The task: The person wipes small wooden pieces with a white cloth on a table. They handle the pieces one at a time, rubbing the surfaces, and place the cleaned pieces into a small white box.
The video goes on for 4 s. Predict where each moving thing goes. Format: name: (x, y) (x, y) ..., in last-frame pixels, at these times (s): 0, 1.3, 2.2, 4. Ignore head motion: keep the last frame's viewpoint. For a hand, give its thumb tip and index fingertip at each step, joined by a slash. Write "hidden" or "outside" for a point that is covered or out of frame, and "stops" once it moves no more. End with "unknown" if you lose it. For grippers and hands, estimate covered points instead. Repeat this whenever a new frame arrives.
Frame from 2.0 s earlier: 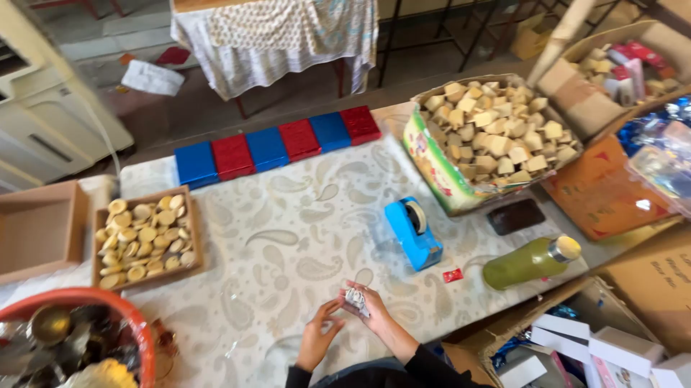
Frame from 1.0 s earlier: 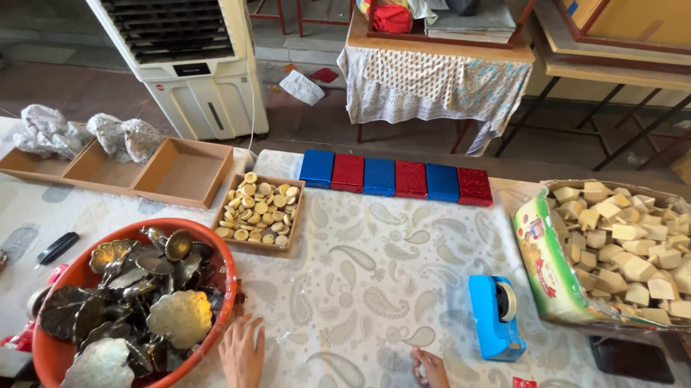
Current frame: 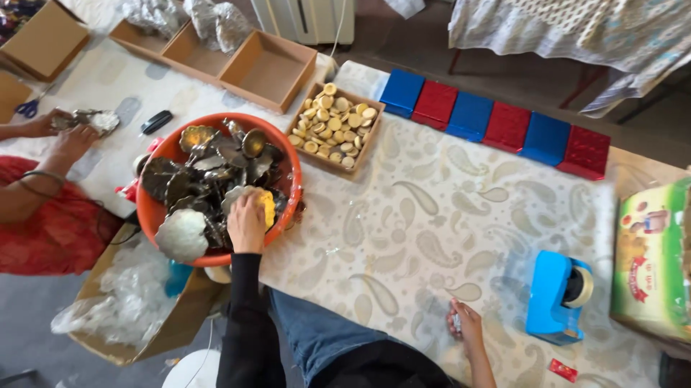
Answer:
small white cloth: (456, 321) outside hidden (576, 270)
left hand: (261, 206)/(259, 193) (416, 295)/(417, 304) (418, 294)/(418, 303) (416, 291)/(414, 297)
right hand: (454, 301)/(452, 314) outside outside (560, 258)/(589, 241)

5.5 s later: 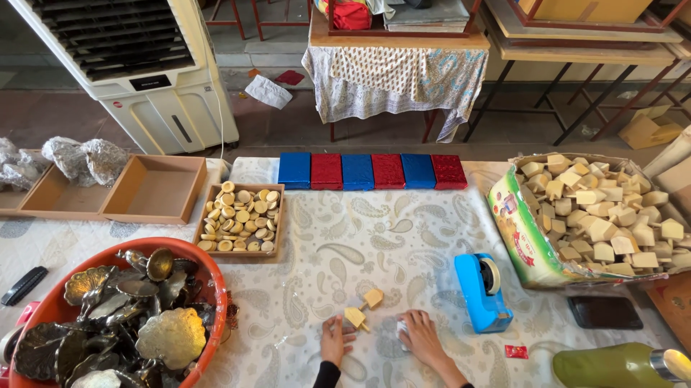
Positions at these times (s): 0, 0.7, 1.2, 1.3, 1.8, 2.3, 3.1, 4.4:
small white cloth: (403, 330) (408, 339) (403, 325) (393, 322) (384, 300) (385, 304) (379, 302) (374, 309)
wooden dreidel with stem: (355, 317) (359, 309) (357, 309) (359, 310) (372, 318) (376, 315) (379, 316) hidden
left hand: (338, 316)/(339, 318) (365, 317)/(348, 302) (358, 326)/(353, 322) (356, 326)/(353, 321) (365, 331)/(367, 327) (368, 325)/(371, 320) (371, 326)/(374, 325) (367, 322)/(371, 324)
right hand: (398, 333)/(400, 319) (408, 346)/(408, 327) (404, 331)/(401, 319) (394, 324)/(392, 313) (382, 304)/(384, 293) (390, 308)/(385, 297) (381, 305)/(376, 296) (375, 326)/(368, 310)

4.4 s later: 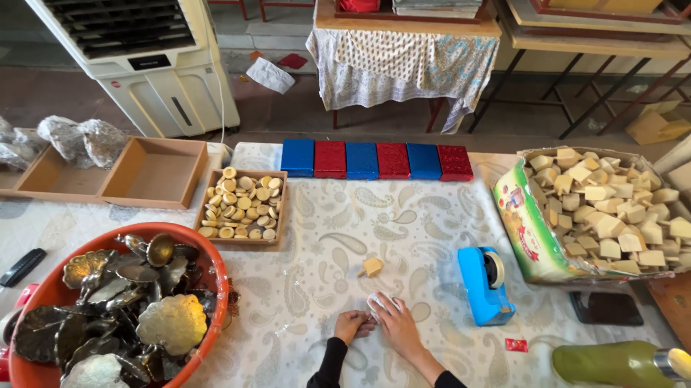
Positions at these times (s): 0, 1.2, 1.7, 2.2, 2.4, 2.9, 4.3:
right hand: (377, 316)/(370, 300) (388, 303)/(382, 293) (392, 308)/(382, 294) (386, 314)/(374, 300) (391, 296)/(384, 287) (390, 299)/(383, 288) (381, 326)/(378, 300)

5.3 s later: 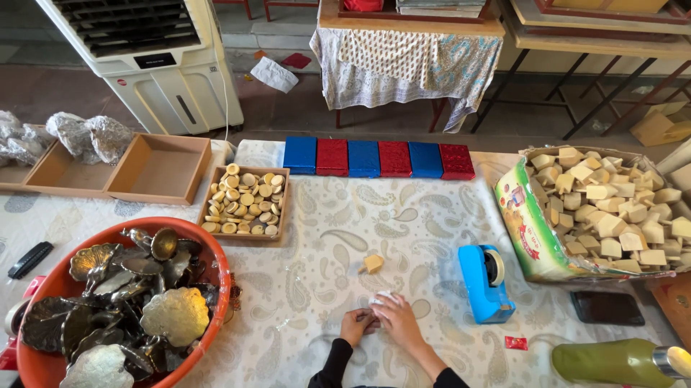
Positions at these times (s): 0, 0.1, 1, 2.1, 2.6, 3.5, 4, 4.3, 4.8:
right hand: (375, 313)/(370, 304) (377, 312)/(371, 303) (391, 295)/(383, 283) (390, 299)/(381, 281) (389, 314)/(373, 296) (392, 297)/(381, 283) (395, 301)/(383, 283) (385, 318)/(369, 303) (393, 301)/(380, 284)

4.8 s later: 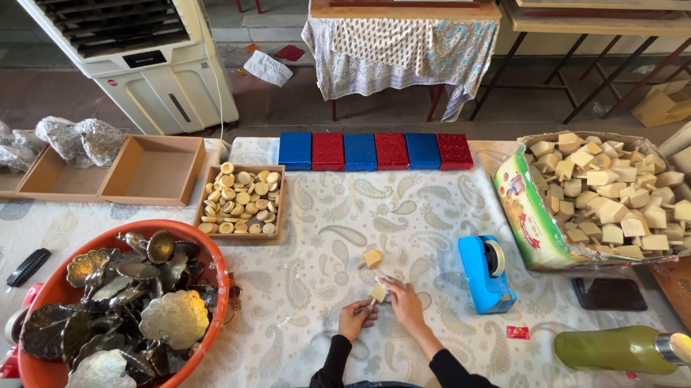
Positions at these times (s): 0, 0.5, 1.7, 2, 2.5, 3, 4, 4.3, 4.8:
wooden dreidel with stem: (379, 292) (378, 292) (377, 307) (380, 295) (373, 299) (375, 296) (378, 292) (378, 295) (378, 301)
right hand: (392, 293)/(379, 276) (391, 292)/(379, 275) (386, 304)/(376, 288) (389, 286)/(381, 275) (385, 302)/(372, 286) (385, 305)/(370, 288) (398, 285)/(390, 274) (381, 309)/(372, 295) (390, 303)/(380, 286)

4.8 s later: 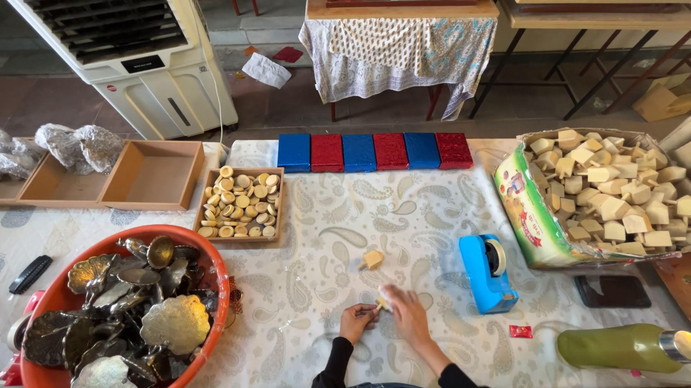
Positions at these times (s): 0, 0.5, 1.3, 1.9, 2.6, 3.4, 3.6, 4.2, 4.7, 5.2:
right hand: (394, 305)/(383, 288) (394, 297)/(384, 285) (395, 286)/(387, 274) (388, 289)/(381, 279) (395, 287)/(391, 276) (387, 309)/(378, 294) (391, 292)/(385, 281) (398, 297)/(388, 283) (385, 296)/(379, 284) (379, 314)/(372, 302)

